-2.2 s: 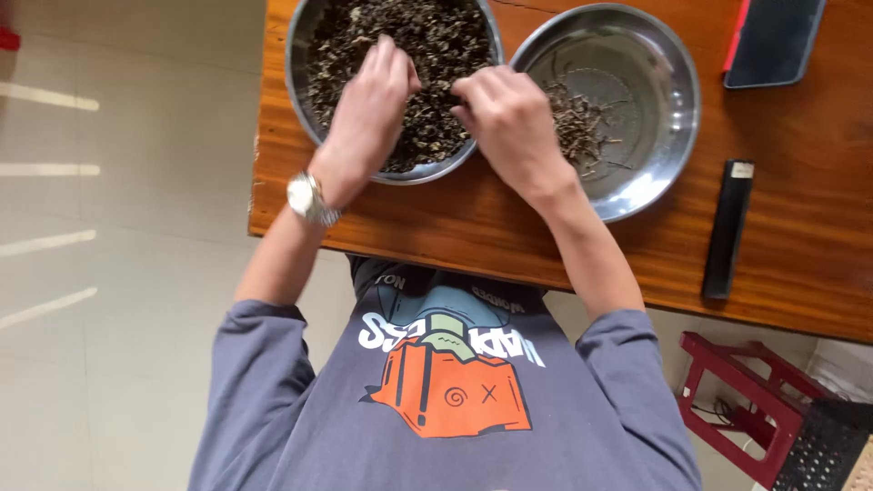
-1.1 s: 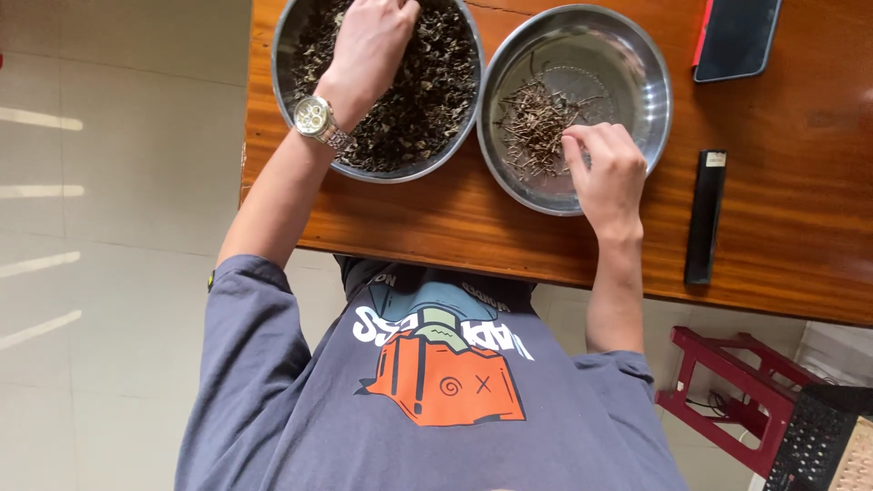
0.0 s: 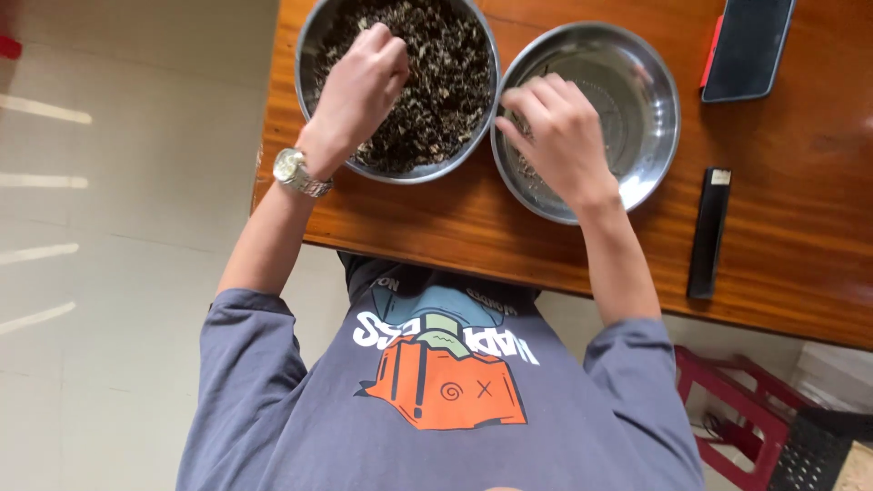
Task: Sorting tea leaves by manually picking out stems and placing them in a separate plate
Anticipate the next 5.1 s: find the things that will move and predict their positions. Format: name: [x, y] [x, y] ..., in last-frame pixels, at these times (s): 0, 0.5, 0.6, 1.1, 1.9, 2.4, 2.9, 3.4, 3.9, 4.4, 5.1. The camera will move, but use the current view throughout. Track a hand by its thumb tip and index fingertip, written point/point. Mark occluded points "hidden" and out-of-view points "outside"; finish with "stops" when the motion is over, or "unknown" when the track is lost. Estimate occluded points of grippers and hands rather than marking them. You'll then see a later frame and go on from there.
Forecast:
thin tea stem: hidden hidden hidden [430, 28] [423, 76] [450, 93] [560, 138] hidden hidden hidden hidden
left hand: [398, 68]/[397, 71] [396, 107]/[394, 108] [394, 107]/[392, 111] [396, 101]/[390, 106] [422, 77]/[420, 75] [450, 96]/[452, 85] [556, 135]/[548, 132] [482, 143]/[480, 108] [402, 128]/[397, 92] [383, 95]/[388, 58] [387, 134]/[365, 114]

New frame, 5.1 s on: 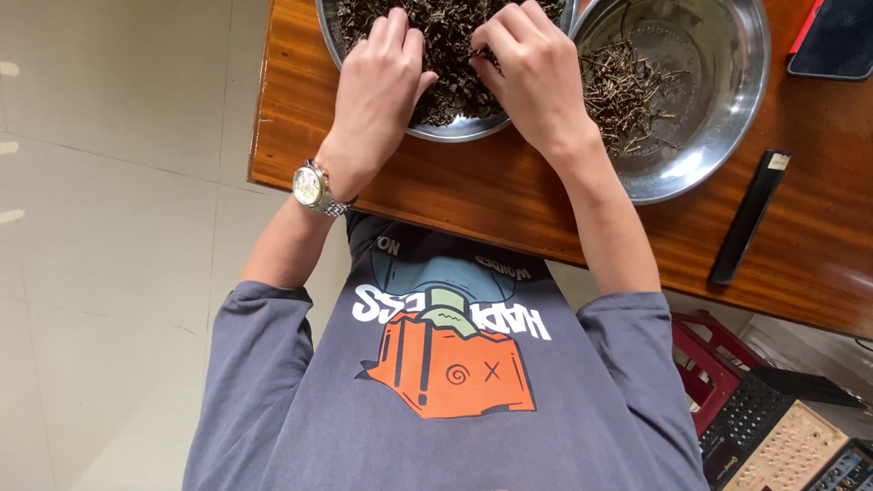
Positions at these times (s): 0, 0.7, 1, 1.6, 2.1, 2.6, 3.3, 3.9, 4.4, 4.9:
thin tea stem: hidden [444, 77] [503, 79] hidden hidden hidden hidden hidden hidden hidden
left hand: [431, 81]/[410, 53] [443, 79]/[429, 82] [437, 78]/[425, 67] [417, 56]/[427, 48] [403, 50]/[419, 56] [449, 64]/[448, 70] [446, 65]/[445, 56] [430, 48]/[439, 61] [453, 91]/[453, 95] [482, 128]/[483, 130]
right hand: [480, 54]/[483, 44] [454, 63]/[463, 74] [508, 75]/[514, 81] [661, 119]/[664, 132] [649, 121]/[659, 129] [491, 89]/[503, 59] [547, 81]/[556, 83] [683, 115]/[683, 130] [576, 170]/[593, 157] [567, 169]/[580, 166]

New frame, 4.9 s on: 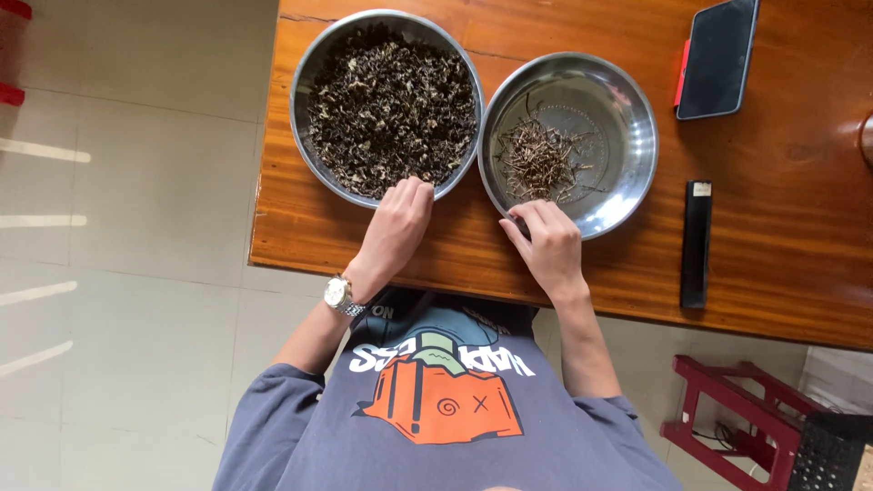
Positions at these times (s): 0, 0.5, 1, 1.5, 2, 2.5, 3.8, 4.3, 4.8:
left hand: [428, 199]/[428, 200] [433, 204]/[430, 205] [480, 199]/[483, 199] [515, 188]/[523, 188] [395, 63]/[406, 61] [412, 65]/[417, 62] [435, 167]/[453, 129] [416, 157]/[444, 123] [420, 137]/[434, 127]
right hand: [502, 220]/[512, 216] [507, 223]/[516, 221] [501, 214]/[509, 205] [527, 190]/[529, 195] [545, 187]/[552, 183] [543, 186]/[551, 181] [538, 180]/[539, 178] stops

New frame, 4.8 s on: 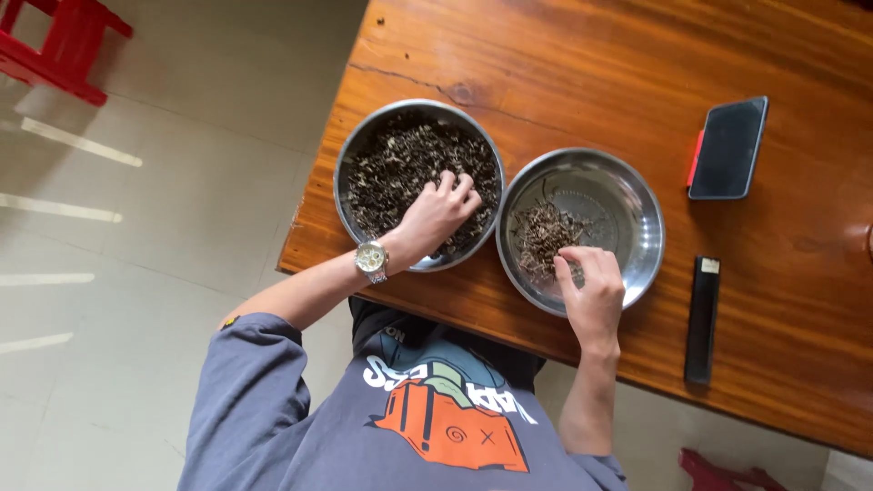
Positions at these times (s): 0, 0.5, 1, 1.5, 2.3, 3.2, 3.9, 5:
handful of dried tea leaves: hidden hidden hidden hidden [423, 198] [426, 190] [435, 185] hidden
left hand: [452, 202]/[466, 195] [457, 199]/[467, 191] [447, 194]/[452, 195] [421, 195]/[442, 191] [418, 229]/[399, 170] [428, 216]/[422, 156] [429, 194]/[431, 160] [417, 213]/[416, 197]
right hand: [557, 258]/[562, 254] [515, 235]/[522, 223] [475, 218]/[476, 181] [468, 212]/[467, 189] [439, 225]/[446, 161] [445, 204]/[431, 170] [448, 204]/[446, 190] [458, 159]/[443, 158]

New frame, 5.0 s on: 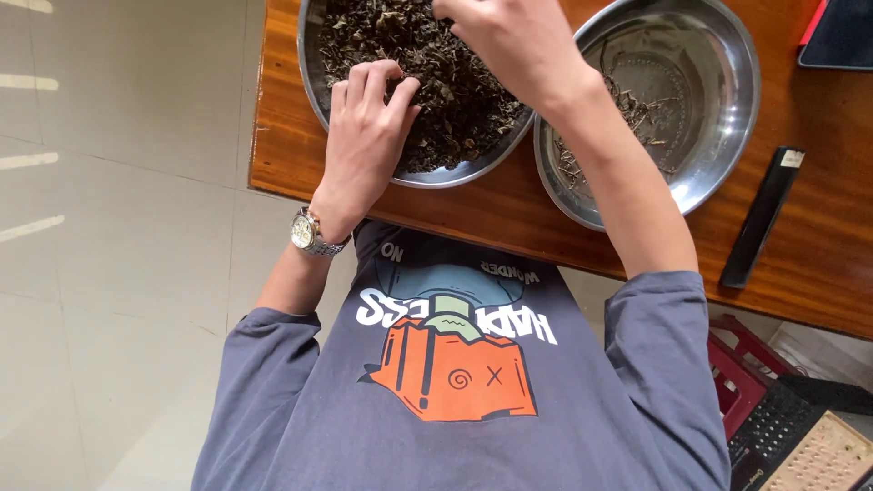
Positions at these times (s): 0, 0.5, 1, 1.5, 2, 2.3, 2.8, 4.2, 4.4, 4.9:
left hand: [414, 105]/[411, 83] [415, 35]/[394, 18] [390, 21]/[399, 25] [410, 49]/[410, 50] [432, 59]/[420, 62] [411, 8]/outside outside [418, 103]/[427, 44] [413, 159]/[411, 85] [426, 143]/[409, 48]
right hand: [471, 12]/[449, 12] outside/[454, 6] outside/[461, 9] [457, 31]/[466, 30] [474, 64]/[483, 56] [544, 90]/[561, 90] [639, 163]/[638, 167] [587, 182]/[588, 174] [517, 164]/[528, 124] [449, 132]/[446, 53]

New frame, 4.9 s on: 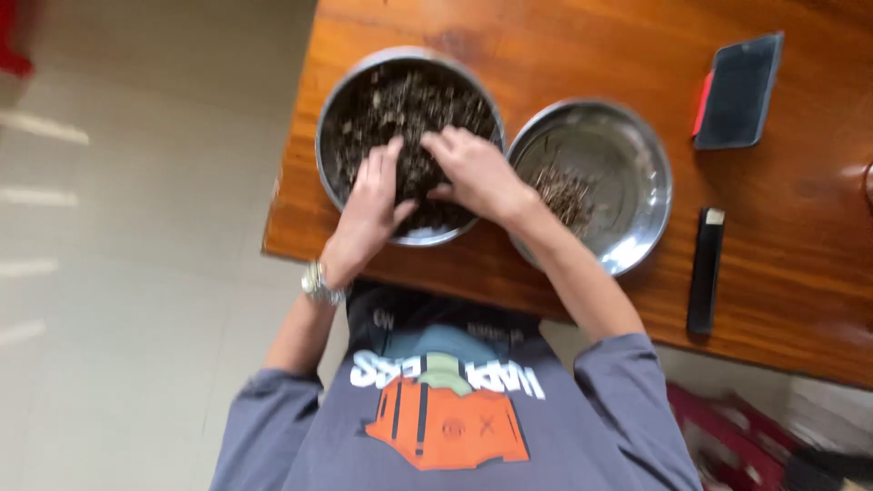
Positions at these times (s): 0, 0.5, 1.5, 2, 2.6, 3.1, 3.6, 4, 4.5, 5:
handful of dried tea leaves: [417, 172] [409, 141] hidden hidden hidden hidden hidden hidden hidden hidden
thin tea stem: hidden hidden hidden hidden hidden [433, 170] [513, 195] [585, 215] hidden hidden
left hand: [413, 202]/[399, 129] [412, 167]/[394, 114] [397, 144]/[396, 134] [382, 132]/[386, 125] [372, 137]/[384, 138] [426, 171]/[421, 171] [512, 201]/[507, 196] [577, 220]/[573, 219] [543, 215]/[537, 214] [421, 168]/[423, 115]
right hand: [432, 194]/[428, 135] [427, 161]/[411, 116] [445, 121]/[450, 120] [441, 117]/[448, 121] [447, 147]/[446, 146] [444, 168]/[448, 164] [517, 194]/[516, 190] [586, 217]/[589, 213] [594, 217]/[599, 225] [501, 187]/[522, 185]

